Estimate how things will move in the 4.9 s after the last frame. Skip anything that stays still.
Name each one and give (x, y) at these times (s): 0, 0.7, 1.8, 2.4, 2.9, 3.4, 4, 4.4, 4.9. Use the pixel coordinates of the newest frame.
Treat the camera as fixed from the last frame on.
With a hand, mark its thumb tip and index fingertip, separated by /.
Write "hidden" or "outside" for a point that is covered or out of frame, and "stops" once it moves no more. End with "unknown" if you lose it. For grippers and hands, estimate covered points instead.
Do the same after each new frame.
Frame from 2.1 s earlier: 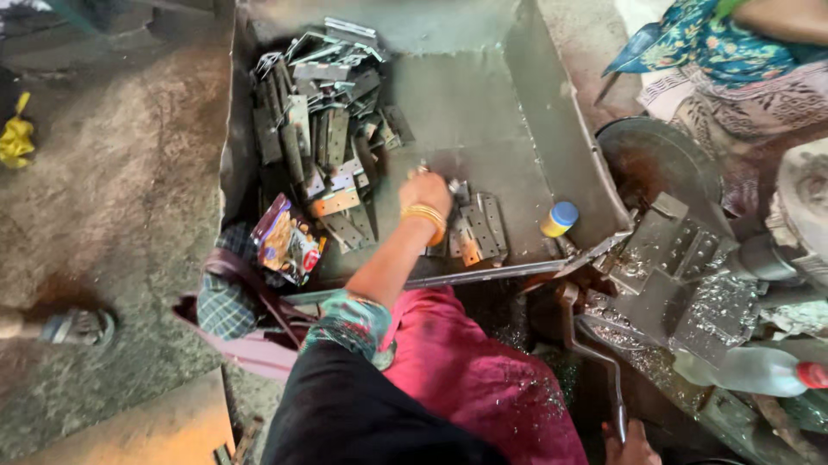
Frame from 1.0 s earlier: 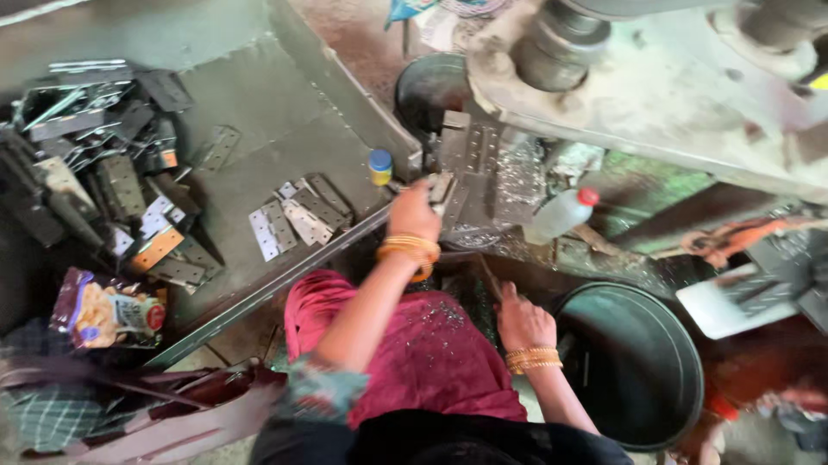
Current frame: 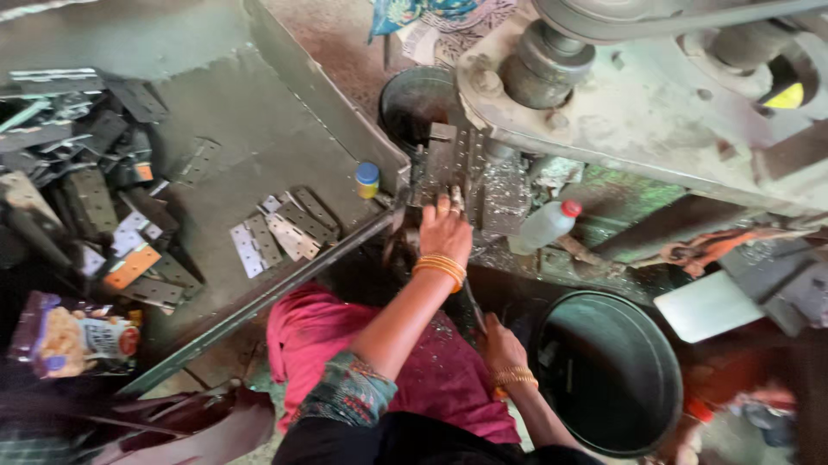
bent metal lever handle: (475, 307) (465, 292) (479, 280) (467, 290) (479, 280) (472, 289) (473, 287) (485, 276) (486, 284)
dark steel hinge: (468, 168) (461, 152) (464, 165) (460, 165) (466, 161) (464, 157) (467, 152) hidden hidden
dark steel hinge: (197, 160) (197, 160) (197, 160) (197, 160) (197, 160) (197, 160) (197, 160) (197, 160) (161, 156)
left hand: (460, 220)/(455, 212) (458, 197)/(456, 181) (471, 210)/(460, 198) (462, 216)/(458, 212) (458, 214)/(455, 209) (458, 189)/(456, 180) (455, 192)/(454, 185) (439, 195)/(439, 186) (168, 156)/(157, 164)
right hand: (479, 324)/(489, 313) (477, 320)/(490, 312) (497, 295)/(500, 288) (479, 319)/(489, 311) (478, 314)/(493, 312) (482, 309)/(493, 305) (478, 317)/(490, 307) (493, 304)/(505, 301) (502, 305)/(507, 280)

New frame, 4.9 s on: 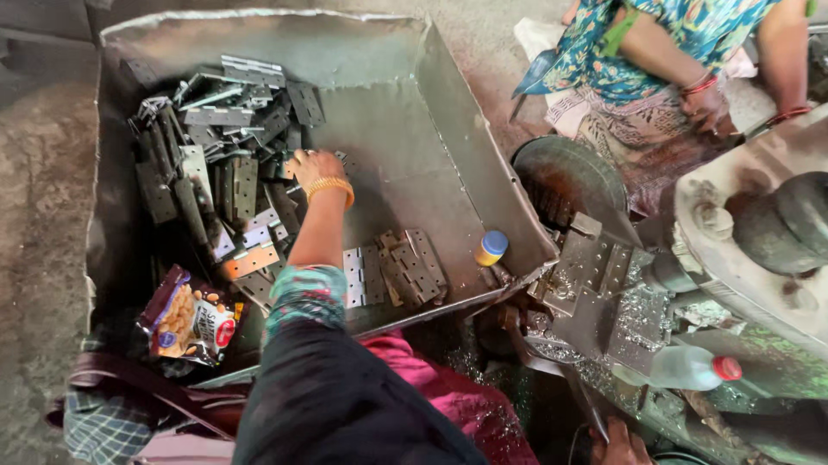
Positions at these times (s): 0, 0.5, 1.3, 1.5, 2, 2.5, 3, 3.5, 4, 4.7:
bent metal lever handle: (582, 393) (575, 374) (581, 377) (584, 381) (586, 395) (578, 396) (559, 401) (566, 398) (586, 384) (582, 389)
dark steel hinge: (336, 165) (370, 213) (577, 288) (597, 300) (649, 319) (648, 280) (647, 275) (649, 272) (659, 287) (644, 292)
left hand: (333, 162)/(322, 164) (368, 225)/(345, 196) (534, 295)/(537, 285) (534, 305)/(542, 294) (592, 359)/(609, 346) (582, 322)/(573, 315) (597, 303)/(593, 296) (594, 293)/(597, 278) (600, 311)/(594, 281) (581, 320)/(577, 310)
right hand: (594, 425)/(610, 400) (588, 410)/(602, 407) (589, 411)/(600, 406) (594, 416)/(605, 411) (591, 423)/(604, 412) (574, 428)/(593, 416) (563, 424)/(581, 428) (566, 429)/(580, 429) (598, 428)/(603, 418) (596, 417)/(601, 411)

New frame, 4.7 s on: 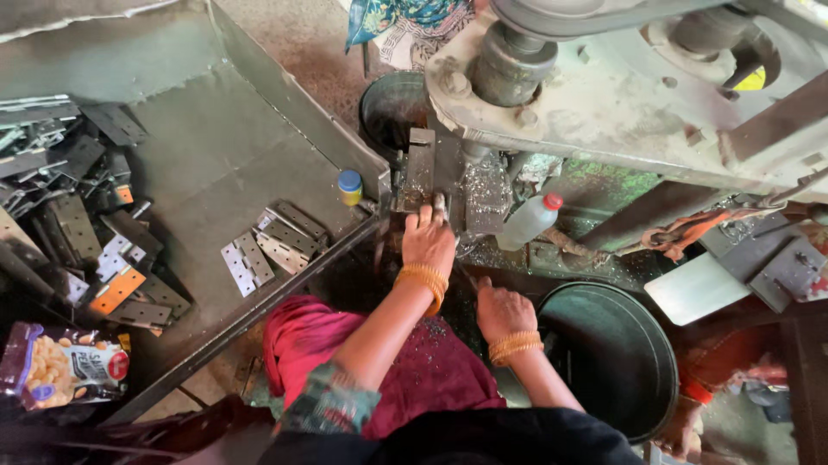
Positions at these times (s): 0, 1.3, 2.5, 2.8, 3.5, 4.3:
bent metal lever handle: (468, 279) (471, 297) (461, 291) (465, 290) (469, 290) (470, 284)
dark steel hinge: (448, 174) (455, 155) hidden hidden hidden hidden
shiny steel hinge: (252, 258) (252, 258) (279, 233) (442, 173) (448, 164) (446, 149)
left hand: (446, 224)/(442, 217) (448, 199)/(448, 183) (282, 229)/(281, 217) (441, 229)/(442, 214) (447, 214)/(444, 199) (444, 202)/(441, 197)
right hand: (485, 295)/(489, 288) (479, 317)/(489, 308) (470, 321)/(479, 312) (474, 325)/(479, 308) (472, 318)/(483, 312) (475, 316)/(486, 307)

